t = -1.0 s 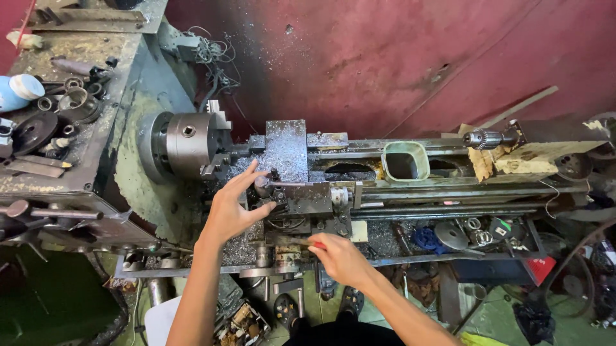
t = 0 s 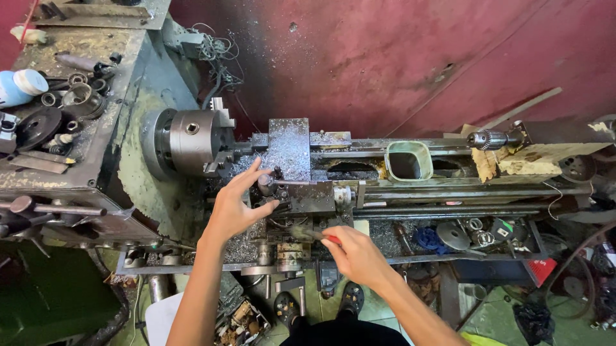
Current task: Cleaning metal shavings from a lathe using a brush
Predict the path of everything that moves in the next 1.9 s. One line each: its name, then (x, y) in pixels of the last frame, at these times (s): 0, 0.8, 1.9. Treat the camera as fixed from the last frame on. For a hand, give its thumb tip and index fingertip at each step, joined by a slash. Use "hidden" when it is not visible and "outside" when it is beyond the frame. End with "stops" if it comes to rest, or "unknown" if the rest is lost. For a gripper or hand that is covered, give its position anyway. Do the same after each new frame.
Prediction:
right hand: (325, 245)/(324, 238) (314, 243)/(311, 238) (315, 247)/(314, 237)

